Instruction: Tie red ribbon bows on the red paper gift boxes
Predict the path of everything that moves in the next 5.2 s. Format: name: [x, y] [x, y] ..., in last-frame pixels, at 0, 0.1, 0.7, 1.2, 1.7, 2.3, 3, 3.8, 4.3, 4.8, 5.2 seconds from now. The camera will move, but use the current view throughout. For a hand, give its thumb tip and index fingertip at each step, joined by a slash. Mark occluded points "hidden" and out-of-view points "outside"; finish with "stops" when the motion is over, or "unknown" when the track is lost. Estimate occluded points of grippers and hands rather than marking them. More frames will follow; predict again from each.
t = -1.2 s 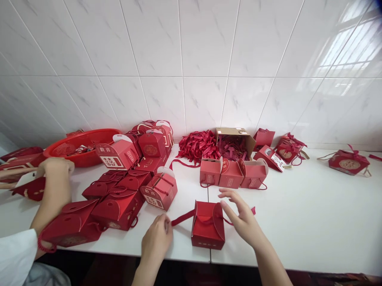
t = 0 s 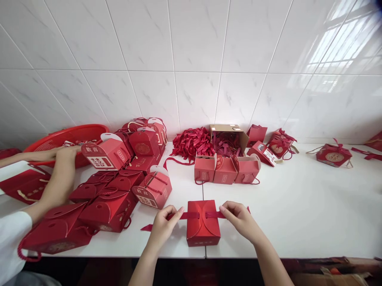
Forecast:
red satin ribbon: [202, 214] [203, 215] [203, 212] [203, 211] [205, 211] [210, 176] [209, 207] [204, 209] [201, 212] [203, 214] [206, 215]
left hand: [184, 208]/[173, 222] [184, 210]/[175, 221] [177, 214]/[182, 211] [157, 208]/[162, 203] [179, 185]/[178, 179] [198, 180]/[201, 193] [208, 199]/[206, 214] [145, 211]/[146, 217] [186, 213]/[182, 214] [188, 231]/[184, 238] [198, 216]/[203, 224]
right hand: [221, 205]/[225, 217] [221, 208]/[224, 214] [231, 208]/[222, 206] [237, 207]/[230, 207] [230, 184]/[227, 184] [222, 175]/[219, 174] [219, 201]/[208, 206] [258, 200]/[251, 201] [225, 205]/[222, 201] [226, 213]/[236, 224] [206, 220]/[209, 225]

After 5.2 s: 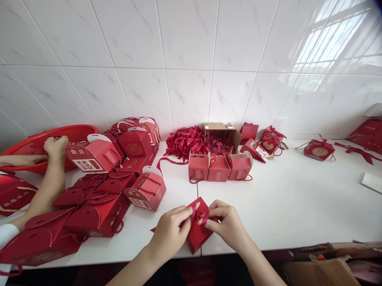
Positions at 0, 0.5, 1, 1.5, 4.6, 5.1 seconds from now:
red gift box with gold emblem: [199, 226] [198, 226] [198, 225] [198, 230] [333, 155] [333, 155]
red satin ribbon: [200, 214] [201, 215] [198, 218] [197, 223] [333, 145] [333, 145]
red gift box with cord handles: [199, 167] [199, 167] [199, 167] [199, 167] [194, 174] [190, 217]
left hand: [192, 216]/[197, 224] [194, 222]/[203, 225] [181, 223]/[179, 227] [179, 224]/[177, 227] [184, 156]/[186, 158] [181, 199]/[167, 187]
right hand: [200, 219]/[203, 224] [205, 223]/[206, 223] [219, 217]/[216, 214] [220, 238]/[217, 213] unknown

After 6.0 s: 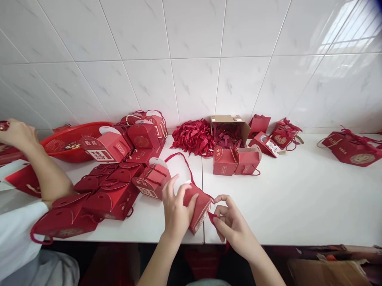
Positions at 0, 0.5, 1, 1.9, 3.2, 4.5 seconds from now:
red gift box with cord handles: [196, 207] [197, 207] [197, 207] [195, 207] [194, 215] [190, 213]
red satin ribbon: [214, 220] [211, 216] [211, 216] [206, 220] [203, 222] [205, 206]
left hand: [194, 192]/[191, 187] [194, 194]/[197, 193] [194, 194]/[196, 192] [193, 197]/[201, 201] [187, 198]/[179, 188] [154, 206]/[151, 213]
right hand: [212, 216]/[216, 206] [208, 212]/[213, 204] [208, 215]/[213, 206] [210, 203]/[209, 190] [196, 200]/[198, 212] [206, 202]/[208, 212]

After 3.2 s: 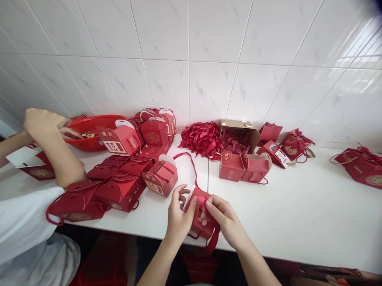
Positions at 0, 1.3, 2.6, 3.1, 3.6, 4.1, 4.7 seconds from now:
red gift box with cord handles: [202, 214] [199, 212] [192, 216] stops
red satin ribbon: [210, 222] [214, 207] [198, 204] [196, 202] [198, 200] [201, 200] [201, 202]
left hand: [195, 197]/[187, 187] [161, 201]/[157, 208] [176, 194]/[177, 193] [175, 195]/[175, 191] [175, 195]/[173, 189] [176, 195]/[173, 190] [176, 197]/[177, 190]
right hand: [206, 200]/[207, 212] [216, 203]/[216, 213] [194, 200]/[192, 208] [193, 199]/[191, 206] [199, 199]/[206, 211] [205, 201]/[210, 209] [201, 195]/[206, 207]

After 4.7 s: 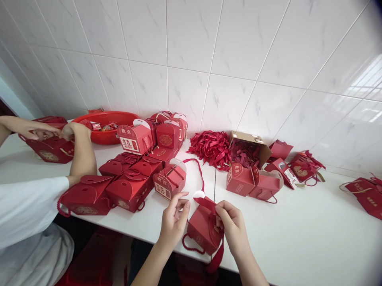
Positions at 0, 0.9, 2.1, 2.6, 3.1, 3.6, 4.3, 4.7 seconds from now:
red gift box with cord handles: [205, 226] [206, 226] [205, 225] [206, 226] [208, 225] [208, 227] [206, 234] [206, 233]
red satin ribbon: [215, 213] [218, 215] [215, 212] [216, 211] [216, 210] [213, 208] [216, 264] [217, 264]
left hand: [188, 204]/[188, 196] [191, 208]/[194, 196] [193, 202]/[195, 198] [198, 202]/[196, 197] [200, 200]/[200, 202] [195, 202]/[194, 192] [187, 198]/[192, 200] [194, 200]/[194, 203]
right hand: [215, 205]/[219, 218] [219, 204]/[220, 219] [215, 210]/[220, 222] [218, 208]/[222, 222] [218, 208]/[221, 221] [215, 208]/[216, 216] [205, 217]/[193, 201] [204, 215]/[192, 201]

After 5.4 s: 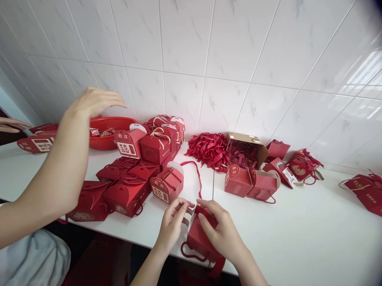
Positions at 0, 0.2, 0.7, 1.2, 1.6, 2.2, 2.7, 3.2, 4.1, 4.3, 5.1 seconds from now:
red gift box with cord handles: [204, 235] [203, 234] [204, 230] [206, 229] [210, 227] stops
red satin ribbon: [217, 266] [219, 266] [204, 211] [208, 215] [211, 218] [210, 218] [210, 216] [211, 215] [216, 212] [217, 212] [219, 215]
left hand: [188, 202]/[190, 209] [192, 206]/[191, 218] [178, 208]/[177, 216] [189, 206]/[188, 208] [197, 210]/[188, 223] [194, 207]/[185, 218] [178, 222]/[179, 241] [179, 217]/[179, 214] [173, 194]/[177, 192] [178, 191]/[178, 189] [207, 168]/[207, 166]
right hand: [203, 214]/[195, 201] [203, 210]/[197, 204] [218, 207]/[214, 202] [224, 226]/[224, 236] [224, 218]/[233, 233] [231, 210]/[243, 223] [238, 232]/[235, 245] [240, 226]/[237, 222] [268, 219]/[264, 219] [264, 210]/[263, 209] [251, 183]/[246, 184]

